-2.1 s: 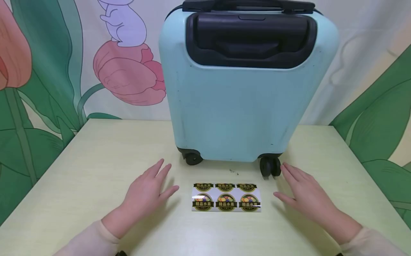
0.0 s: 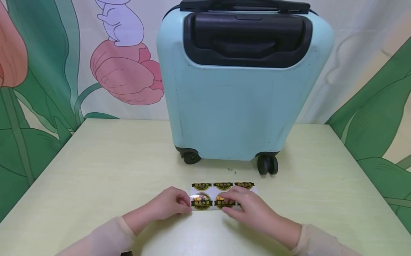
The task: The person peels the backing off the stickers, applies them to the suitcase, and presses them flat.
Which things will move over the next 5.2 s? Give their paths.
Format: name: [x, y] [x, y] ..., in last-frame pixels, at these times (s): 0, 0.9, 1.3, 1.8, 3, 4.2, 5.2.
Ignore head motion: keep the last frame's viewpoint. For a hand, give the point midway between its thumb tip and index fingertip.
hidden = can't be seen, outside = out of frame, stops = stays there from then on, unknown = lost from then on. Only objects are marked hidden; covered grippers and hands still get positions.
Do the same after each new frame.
white sticker backing sheet: [224, 196] [229, 193] [232, 190] [235, 190] [236, 190] [233, 191] [232, 194]
round black and gold fruit sticker: [202, 202] [206, 194] [208, 191] [212, 188] [216, 188] [215, 185] [215, 184]
left hand: [192, 203] [200, 195] [204, 191] [210, 188] [213, 189] [210, 191] [206, 193]
right hand: [219, 196] [212, 196] [206, 194] [209, 188] [211, 188] [216, 185] [216, 184]

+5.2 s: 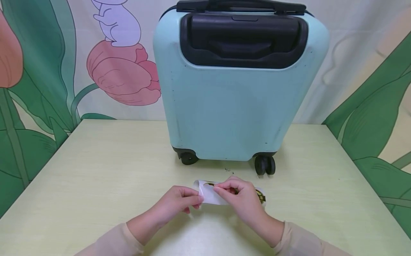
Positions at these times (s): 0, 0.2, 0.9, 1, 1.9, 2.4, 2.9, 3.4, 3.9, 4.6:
white sticker backing sheet: [230, 194] [230, 194] [230, 197] [230, 197] [229, 200] [227, 202] stops
round black and gold fruit sticker: [213, 185] [213, 185] [211, 190] [211, 190] [214, 193] [216, 193] stops
left hand: [204, 193] [204, 194] [202, 198] [202, 198] [200, 201] [197, 203] [195, 206] [194, 203] [195, 191] [208, 187]

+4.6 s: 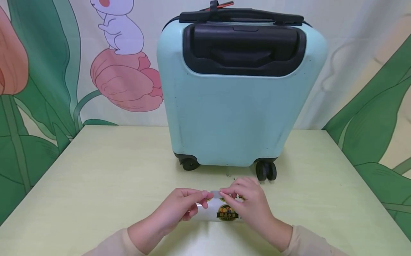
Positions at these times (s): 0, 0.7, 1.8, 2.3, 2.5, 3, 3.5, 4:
round black and gold fruit sticker: [217, 196] [217, 191] [218, 182] [218, 180] [218, 178] [217, 175] [221, 165] [218, 155]
left hand: [210, 193] [210, 189] [208, 179] [208, 178] [208, 177] [208, 174] [197, 161] [176, 132]
right hand: [219, 188] [215, 191] [228, 175] [226, 177] [226, 177] [226, 173] [230, 164] [228, 155]

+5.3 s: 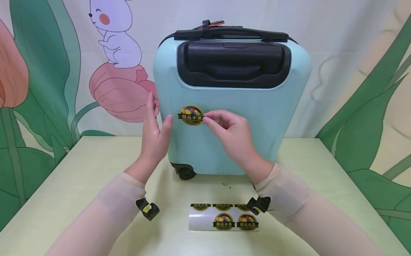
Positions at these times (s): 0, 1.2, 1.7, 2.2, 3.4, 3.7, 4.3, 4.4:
round black and gold fruit sticker: [191, 115] [184, 106] stops
left hand: [165, 104] [170, 98] [173, 97] stops
right hand: [204, 120] [196, 110] [196, 109] [196, 109] [231, 94] stops

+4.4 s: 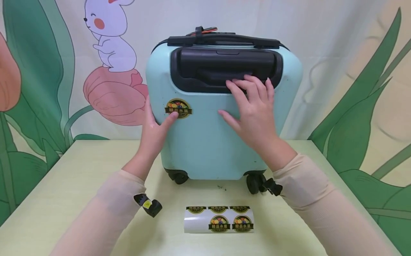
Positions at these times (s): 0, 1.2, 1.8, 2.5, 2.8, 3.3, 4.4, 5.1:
left hand: [168, 102] [169, 102] [171, 103] [166, 101] [171, 99] [160, 97] [166, 95] [172, 95]

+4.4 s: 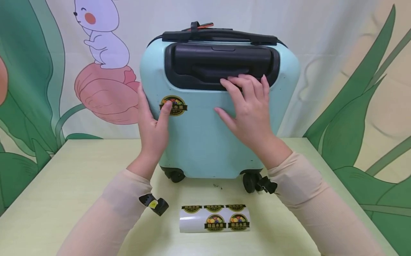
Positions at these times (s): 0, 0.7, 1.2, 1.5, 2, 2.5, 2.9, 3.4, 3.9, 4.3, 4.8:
left hand: [161, 93] [167, 93] [164, 89] [158, 88] [167, 88] [161, 85] [164, 88] [156, 88] [159, 86] [165, 92] [164, 97]

